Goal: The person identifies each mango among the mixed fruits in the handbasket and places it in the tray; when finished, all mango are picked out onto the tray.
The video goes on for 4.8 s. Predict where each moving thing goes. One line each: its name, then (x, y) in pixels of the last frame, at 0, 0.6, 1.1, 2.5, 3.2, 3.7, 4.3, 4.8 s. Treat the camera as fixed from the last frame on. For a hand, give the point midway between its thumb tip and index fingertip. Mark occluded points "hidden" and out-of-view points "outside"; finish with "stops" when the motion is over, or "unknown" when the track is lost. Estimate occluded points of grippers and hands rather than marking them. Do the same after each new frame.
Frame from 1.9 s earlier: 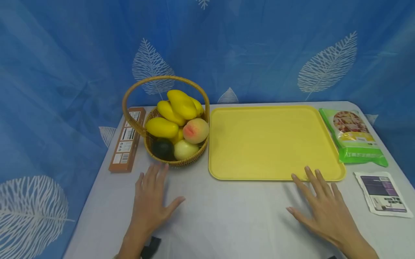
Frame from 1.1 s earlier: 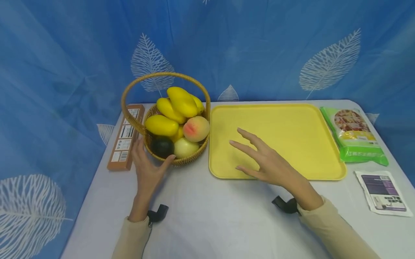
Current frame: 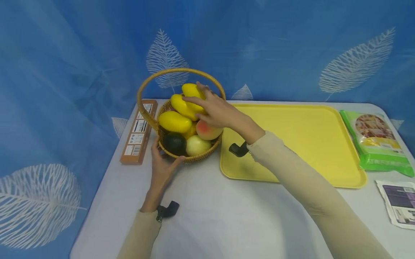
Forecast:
yellow mango: (194, 96) (193, 97) (191, 95) (242, 115) (240, 117) (240, 117) (234, 114) (234, 114)
right hand: (190, 107) (189, 106) (188, 104) (239, 121) (237, 121) (236, 119) (234, 118) (206, 122)

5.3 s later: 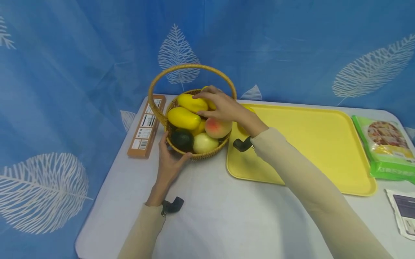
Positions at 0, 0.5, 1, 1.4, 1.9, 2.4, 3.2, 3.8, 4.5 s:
yellow mango: (192, 103) (192, 103) (193, 103) (194, 99) (196, 104) (202, 107) (250, 117) (275, 114) (269, 119)
right hand: (197, 106) (191, 110) (192, 111) (192, 107) (196, 112) (202, 116) (255, 125) (276, 117) (272, 119)

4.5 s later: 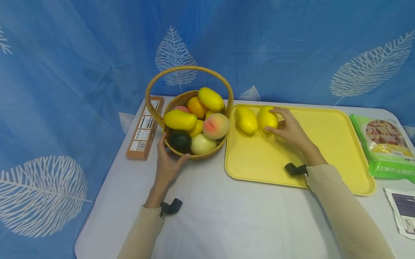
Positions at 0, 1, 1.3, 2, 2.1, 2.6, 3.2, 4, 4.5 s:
right hand: (270, 119) (274, 121) (276, 122) (256, 119) (249, 122) (213, 123) (186, 121) (183, 124) (182, 126)

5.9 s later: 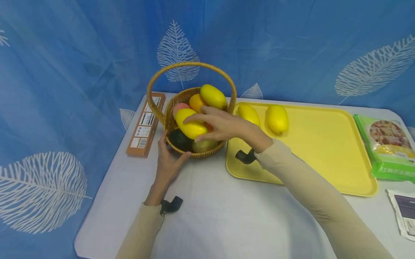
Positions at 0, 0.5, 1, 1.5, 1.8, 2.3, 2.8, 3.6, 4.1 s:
yellow mango: (191, 124) (187, 125) (189, 128) (190, 123) (201, 122) (237, 130) (247, 146) (246, 151) (247, 151)
right hand: (192, 133) (189, 134) (190, 138) (192, 133) (203, 132) (239, 141) (249, 155) stops

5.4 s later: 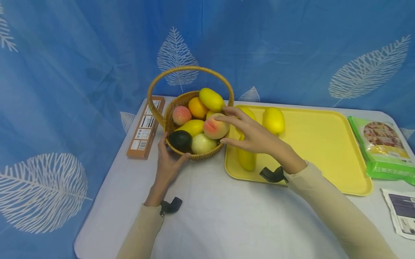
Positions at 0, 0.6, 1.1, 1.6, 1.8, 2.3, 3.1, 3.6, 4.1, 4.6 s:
yellow mango: (211, 100) (211, 100) (211, 100) (205, 98) (205, 98) (203, 99) (197, 102) (198, 101) (205, 107) (212, 113)
right hand: (221, 130) (201, 114) (196, 114) (196, 113) (197, 112) (197, 110) (193, 109) (195, 108) (203, 116) (211, 121)

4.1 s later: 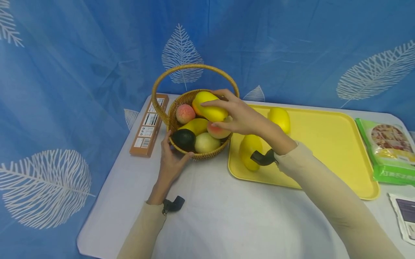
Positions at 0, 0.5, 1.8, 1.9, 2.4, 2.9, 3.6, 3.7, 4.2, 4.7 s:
yellow mango: (211, 106) (217, 112) (269, 130) (275, 135) (280, 151) (277, 152) stops
right hand: (208, 116) (216, 120) (269, 138) (275, 142) (281, 156) (279, 157) (282, 157) (282, 157) (284, 158) (262, 152)

